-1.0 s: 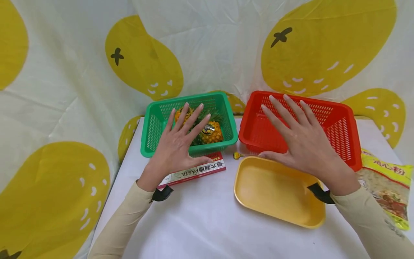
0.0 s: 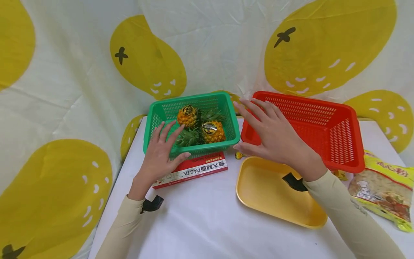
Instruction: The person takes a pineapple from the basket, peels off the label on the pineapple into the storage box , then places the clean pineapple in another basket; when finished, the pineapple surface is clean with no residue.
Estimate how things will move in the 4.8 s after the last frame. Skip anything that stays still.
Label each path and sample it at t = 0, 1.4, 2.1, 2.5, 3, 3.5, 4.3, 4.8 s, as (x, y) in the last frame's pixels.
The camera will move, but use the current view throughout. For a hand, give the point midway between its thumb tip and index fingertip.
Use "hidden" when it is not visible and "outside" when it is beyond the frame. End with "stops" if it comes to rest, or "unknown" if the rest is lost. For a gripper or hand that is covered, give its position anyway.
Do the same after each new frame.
small pineapple with green crown: (208, 134) (208, 134) (204, 133) (205, 133) (205, 133) (205, 133) (207, 127) (207, 125)
round black and gold label: (210, 128) (210, 128) (210, 128) (209, 128) (209, 129) (210, 128) (212, 122) (212, 119)
left hand: (189, 140) (157, 139) stops
right hand: (240, 127) (213, 126) (210, 131) (210, 132) (210, 133) (211, 134) (212, 128) (213, 125)

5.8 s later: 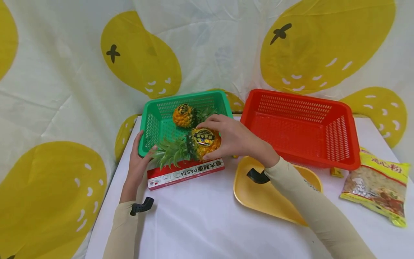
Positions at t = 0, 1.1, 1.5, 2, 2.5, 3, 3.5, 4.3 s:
small pineapple with green crown: (199, 145) (200, 179) (200, 184) (201, 188) stops
round black and gold label: (204, 137) (207, 170) (206, 176) (206, 179) stops
left hand: (151, 139) (151, 139) (151, 139) (152, 139) (151, 139) (139, 143) (145, 152) (196, 176)
right hand: (204, 144) (208, 179) (208, 184) (208, 187) stops

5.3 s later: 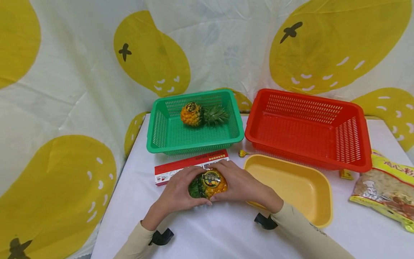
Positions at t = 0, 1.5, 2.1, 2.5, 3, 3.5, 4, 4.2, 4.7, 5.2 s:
round black and gold label: (212, 178) (211, 180) (217, 171) (236, 164) (251, 170) (255, 179) (255, 189) stops
right hand: (214, 184) (216, 178) (225, 173) (240, 162) (256, 168) (262, 178) (261, 184) (260, 185) (258, 180) (239, 178)

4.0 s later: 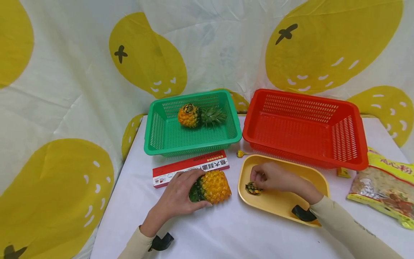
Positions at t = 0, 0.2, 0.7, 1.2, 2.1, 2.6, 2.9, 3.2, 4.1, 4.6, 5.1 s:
left hand: (212, 189) (212, 189) (212, 189) (212, 190) (212, 190) (212, 189) (212, 189) (212, 189) (185, 162) (157, 143) (157, 140)
right hand: (259, 184) (258, 185) (257, 180) (237, 178) (217, 186) (215, 188) stops

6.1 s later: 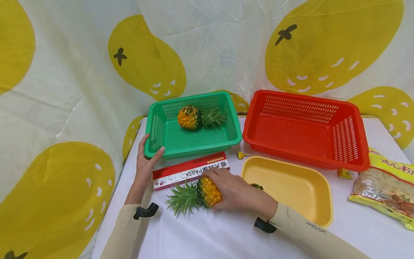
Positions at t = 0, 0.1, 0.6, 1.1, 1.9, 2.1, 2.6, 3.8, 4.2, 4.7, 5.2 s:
small pineapple with green crown: (205, 193) (205, 193) (205, 193) (218, 175) (233, 159) (237, 151) (245, 137) (274, 104) (287, 103) (300, 113) (294, 116)
right hand: (211, 194) (211, 193) (212, 192) (225, 176) (241, 158) (245, 151) (251, 138) (282, 104) (296, 101) (308, 114) (302, 118)

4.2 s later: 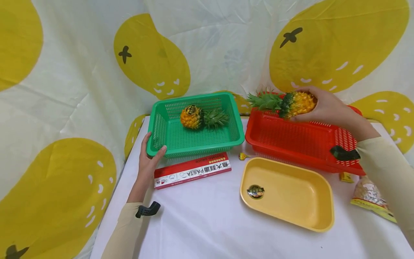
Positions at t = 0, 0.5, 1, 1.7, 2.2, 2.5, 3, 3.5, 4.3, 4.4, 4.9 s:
small pineapple with green crown: (291, 105) (303, 115) (297, 119) (295, 120) stops
right hand: (299, 104) (311, 117) (305, 121) (303, 121) (300, 111) (282, 105) (235, 109) (215, 110) (209, 114) (210, 115) (210, 118)

